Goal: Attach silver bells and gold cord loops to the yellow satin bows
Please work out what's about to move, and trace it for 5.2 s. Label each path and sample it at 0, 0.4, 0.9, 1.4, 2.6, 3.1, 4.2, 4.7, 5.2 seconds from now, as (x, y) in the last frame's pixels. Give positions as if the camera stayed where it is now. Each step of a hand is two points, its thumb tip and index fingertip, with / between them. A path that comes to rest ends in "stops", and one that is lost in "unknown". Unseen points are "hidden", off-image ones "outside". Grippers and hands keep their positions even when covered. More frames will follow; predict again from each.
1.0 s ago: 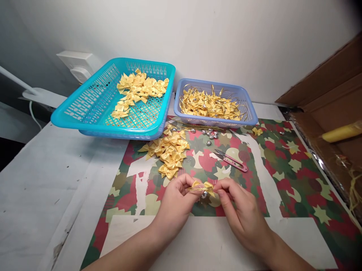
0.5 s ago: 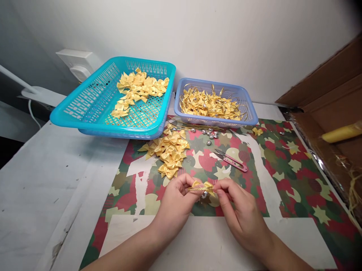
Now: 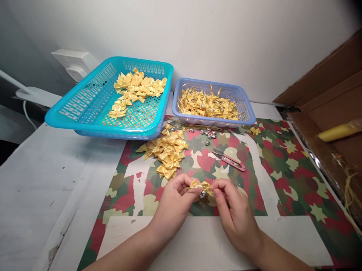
left hand: (204, 185)/(194, 191) (204, 183)/(195, 193) (203, 184)/(194, 193) (204, 183)/(194, 193) (205, 184)/(194, 192) (203, 185)/(194, 193) (204, 184)/(193, 191) (204, 186)/(195, 193) (200, 178)/(191, 188)
right hand: (217, 189)/(211, 193) (215, 186)/(209, 193) (216, 185)/(210, 192) (214, 185)/(210, 194) (214, 190)/(209, 196) (216, 192)/(210, 195) (212, 184)/(208, 193) (208, 188)/(205, 196) (211, 195)/(208, 201)

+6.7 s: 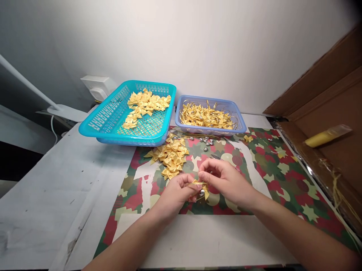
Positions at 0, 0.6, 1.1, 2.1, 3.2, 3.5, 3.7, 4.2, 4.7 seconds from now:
yellow satin bow with silver bell and gold loop: (203, 188) (201, 185) (201, 184) (201, 184) (199, 184) (199, 182) (199, 184) (197, 181) (202, 186)
sewing needle with thread: (200, 173) (199, 170) (211, 169) (210, 172) (198, 158) (198, 151) (200, 148) (218, 134) (220, 155)
right hand: (198, 173)/(202, 180) (199, 167)/(203, 174) (209, 164)/(211, 173) (210, 168)/(211, 176) (203, 149)/(204, 156) (198, 150)/(196, 152) (202, 146)/(197, 149) (221, 130)/(216, 132) (223, 155)/(221, 157)

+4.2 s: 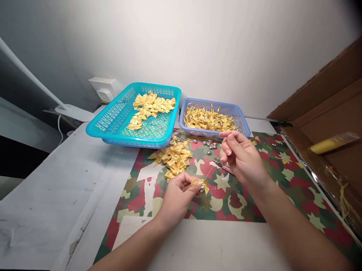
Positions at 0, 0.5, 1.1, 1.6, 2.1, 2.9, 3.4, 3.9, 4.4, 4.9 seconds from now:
yellow satin bow with silver bell and gold loop: (201, 185) (206, 191) (210, 193) (206, 190) (211, 194) (211, 196) (211, 196) (208, 204) (208, 203) (209, 199)
sewing needle with thread: (224, 139) (226, 160) (216, 189) (227, 169) (249, 167) (218, 192) hidden hidden hidden (233, 203)
left hand: (206, 183)/(195, 189) (208, 187)/(199, 194) (207, 193)/(204, 200) (208, 186)/(198, 194) (215, 189)/(201, 196) (216, 191)/(207, 195) (211, 202)/(205, 200) (211, 206)/(205, 203) (211, 205)/(202, 200) (209, 198)/(198, 196)
right hand: (227, 134)/(221, 137) (229, 160)/(226, 161) (214, 186)/(215, 195) (234, 172)/(228, 171) (254, 167)/(254, 176) (225, 191)/(219, 193) (215, 194)/(214, 198) (214, 199)/(218, 214) (212, 196)/(210, 206) (256, 222)/(249, 231)

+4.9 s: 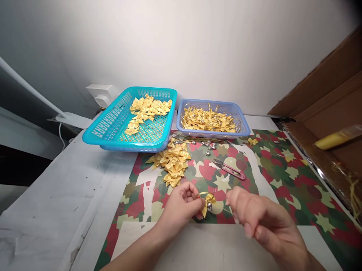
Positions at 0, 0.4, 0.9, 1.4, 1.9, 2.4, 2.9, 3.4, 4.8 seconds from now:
yellow satin bow with silver bell and gold loop: (208, 202) (209, 198) (209, 196) (208, 195) (208, 194) (208, 193) (209, 194) (208, 192) (207, 188)
sewing needle with thread: (230, 209) (221, 199) (218, 198) (211, 200) (210, 200) (210, 200) (210, 201) hidden hidden
left hand: (208, 202)/(197, 199) (211, 194)/(201, 194) (212, 200)/(204, 196) (208, 195)/(204, 195) (208, 194)/(203, 195) (209, 194)/(203, 197) (205, 194)/(204, 197) (204, 186)/(201, 193) (203, 194)/(202, 196)
right hand: (254, 229)/(247, 238) (228, 198)/(224, 206) (223, 196)/(218, 206) (216, 202)/(223, 217) (217, 204)/(222, 221) (217, 204)/(223, 222) (216, 204)/(225, 219) (213, 199)/(215, 212) (217, 200)/(226, 214)

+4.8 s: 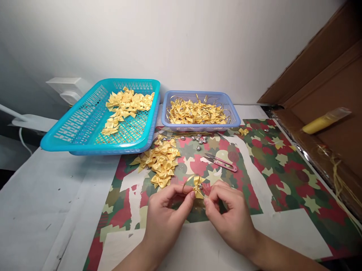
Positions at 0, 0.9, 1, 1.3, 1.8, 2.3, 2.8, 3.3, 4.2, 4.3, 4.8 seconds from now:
left hand: (193, 194)/(193, 196) (196, 192)/(193, 192) (197, 192)/(193, 192) (194, 190)/(193, 191) (191, 189)/(192, 192) (193, 189)/(191, 193) (188, 193)/(187, 198) (191, 188)/(192, 190) (193, 185)/(188, 196) (194, 185)/(186, 197) (191, 184)/(182, 195)
right hand: (209, 198)/(219, 213) (204, 195)/(211, 211) (204, 194)/(209, 210) (203, 193)/(201, 202) (202, 194)/(201, 205) (202, 194)/(202, 205) (202, 191)/(202, 203) stops

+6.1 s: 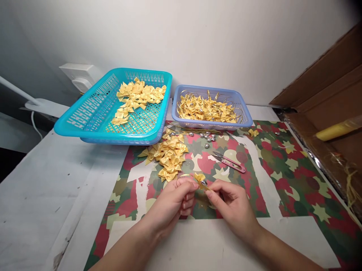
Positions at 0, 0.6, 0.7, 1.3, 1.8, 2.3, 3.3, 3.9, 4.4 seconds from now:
yellow satin bow with silver bell and gold loop: (200, 181) (200, 181) (200, 181) (200, 184) (201, 184) (203, 184) (201, 180) (201, 178) (206, 188)
left hand: (200, 185)/(186, 194) (198, 184)/(183, 193) (199, 185)/(184, 193) (200, 187)/(183, 193) (199, 188)/(182, 193) (201, 187)/(184, 193) (199, 186)/(185, 192) (199, 185)/(187, 193) (203, 189)/(195, 194)

